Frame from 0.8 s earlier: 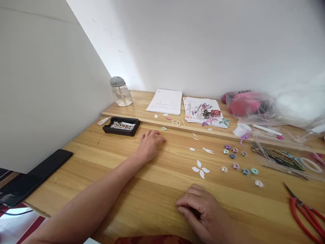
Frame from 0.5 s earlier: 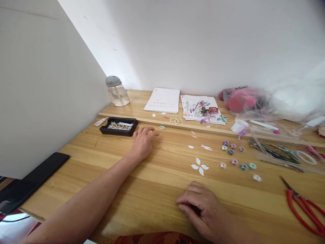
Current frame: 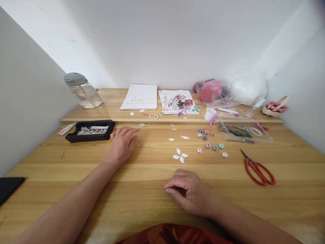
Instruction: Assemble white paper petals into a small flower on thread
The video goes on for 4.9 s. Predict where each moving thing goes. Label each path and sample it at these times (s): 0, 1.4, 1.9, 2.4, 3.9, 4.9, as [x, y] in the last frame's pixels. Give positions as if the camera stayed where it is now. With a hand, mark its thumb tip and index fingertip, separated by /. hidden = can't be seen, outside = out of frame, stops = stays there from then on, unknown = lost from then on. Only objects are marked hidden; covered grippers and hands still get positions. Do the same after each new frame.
white thread spool with purple ribbon: [211, 115] [211, 115] [211, 115] [211, 115] [255, 194] [220, 187]
left hand: [136, 136]/[139, 131] [139, 137]/[142, 134] [143, 137]/[147, 135] [185, 169]/[193, 166] [224, 191]/[216, 170] [219, 195]/[216, 176]

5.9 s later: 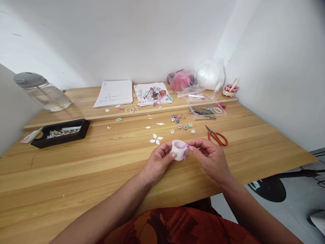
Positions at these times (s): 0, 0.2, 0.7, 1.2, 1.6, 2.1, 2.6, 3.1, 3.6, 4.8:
left hand: [178, 154]/[178, 143] [178, 154]/[179, 144] [179, 154]/[179, 145] [181, 155]/[179, 146] [181, 155]/[179, 146] [182, 156]/[181, 147] [182, 156]/[181, 147] [182, 156]/[182, 147] [183, 157]/[184, 148] [186, 163]/[185, 148]
right hand: [190, 147]/[188, 144] [191, 146]/[189, 144] [188, 152]/[186, 146] [189, 155]/[186, 151] [191, 154]/[188, 150] [195, 153]/[194, 154] [192, 156]/[191, 150] [194, 154]/[192, 152] [192, 155]/[191, 156] [192, 160]/[189, 159]

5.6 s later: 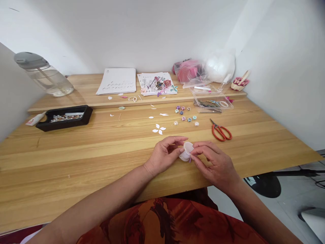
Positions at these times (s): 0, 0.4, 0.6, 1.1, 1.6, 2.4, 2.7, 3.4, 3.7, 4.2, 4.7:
white thread spool with purple ribbon: [186, 151] [186, 151] [187, 152] [186, 152] [187, 152] [187, 157] [188, 160] [192, 162] stops
thin golden thread: hidden hidden hidden [202, 155] [201, 151] [202, 153] [202, 156] [214, 153] hidden hidden hidden
left hand: [186, 149]/[187, 139] [186, 148]/[185, 138] [186, 149]/[185, 139] [180, 140]/[184, 136] [181, 145]/[185, 141] [193, 163]/[199, 144] [190, 159]/[199, 146] [189, 156]/[199, 149] [190, 155]/[198, 148] stops
right hand: [195, 156]/[193, 155] [194, 158]/[190, 155] [197, 156]/[195, 154] [202, 147]/[201, 147] [207, 144]/[205, 142] [206, 150]/[203, 154] [207, 155]/[203, 148] [226, 149]/[220, 144] [218, 171]/[221, 176] [217, 177]/[213, 178] [281, 189]/[279, 171]

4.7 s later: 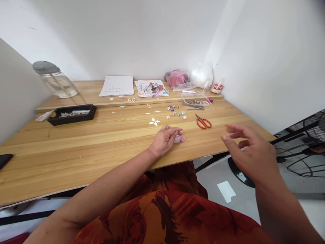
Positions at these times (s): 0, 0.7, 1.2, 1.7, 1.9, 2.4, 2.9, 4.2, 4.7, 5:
white thread spool with purple ribbon: [179, 139] [180, 138] [178, 138] [180, 139] [180, 138] [179, 136] [179, 135] [180, 136] [180, 136] [182, 133]
thin golden thread: hidden hidden hidden hidden hidden [197, 147] [216, 137] hidden hidden hidden
left hand: [177, 132]/[183, 130] [179, 135]/[183, 130] [182, 140]/[184, 131] [179, 135]/[184, 131] [179, 135]/[184, 132] [178, 137]/[184, 134] [178, 135]/[183, 136] [177, 137]/[183, 136] [178, 138]/[184, 137] [178, 135]/[185, 133]
right hand: [227, 137]/[228, 130] [189, 136]/[189, 144] [196, 132]/[194, 136] [192, 140]/[193, 141] [182, 144]/[180, 144] [212, 147]/[209, 151] [241, 142]/[239, 136] unknown

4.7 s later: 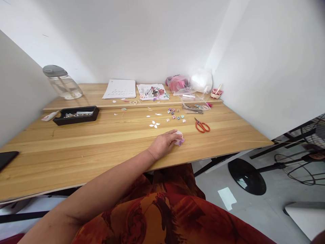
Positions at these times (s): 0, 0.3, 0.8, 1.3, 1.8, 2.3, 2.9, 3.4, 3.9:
white thread spool with purple ribbon: [179, 138] [180, 135] [182, 132] stops
thin golden thread: hidden hidden [226, 152] [198, 158] [191, 154] [185, 152] [179, 155] [175, 169] [183, 162]
left hand: [177, 140]/[182, 139] [176, 138]/[184, 136] [181, 131]/[184, 130] [176, 147]/[185, 160] [174, 153]/[180, 159] [172, 157]/[173, 162] [163, 160]/[163, 160] unknown

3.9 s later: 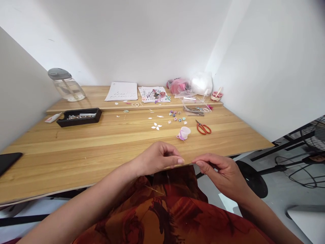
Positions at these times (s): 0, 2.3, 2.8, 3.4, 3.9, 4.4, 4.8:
white thread spool with purple ribbon: [184, 133] [211, 119] [213, 118] [210, 118] stops
thin golden thread: [187, 163] [149, 143] [158, 138] [160, 133] [166, 131] [166, 133] [168, 132]
right hand: [198, 164]/[194, 166] [209, 120]/[208, 115] [211, 118]/[212, 113] [208, 121]/[213, 112] [194, 124]/[194, 126] [186, 128]/[188, 127] [192, 123]/[192, 125]

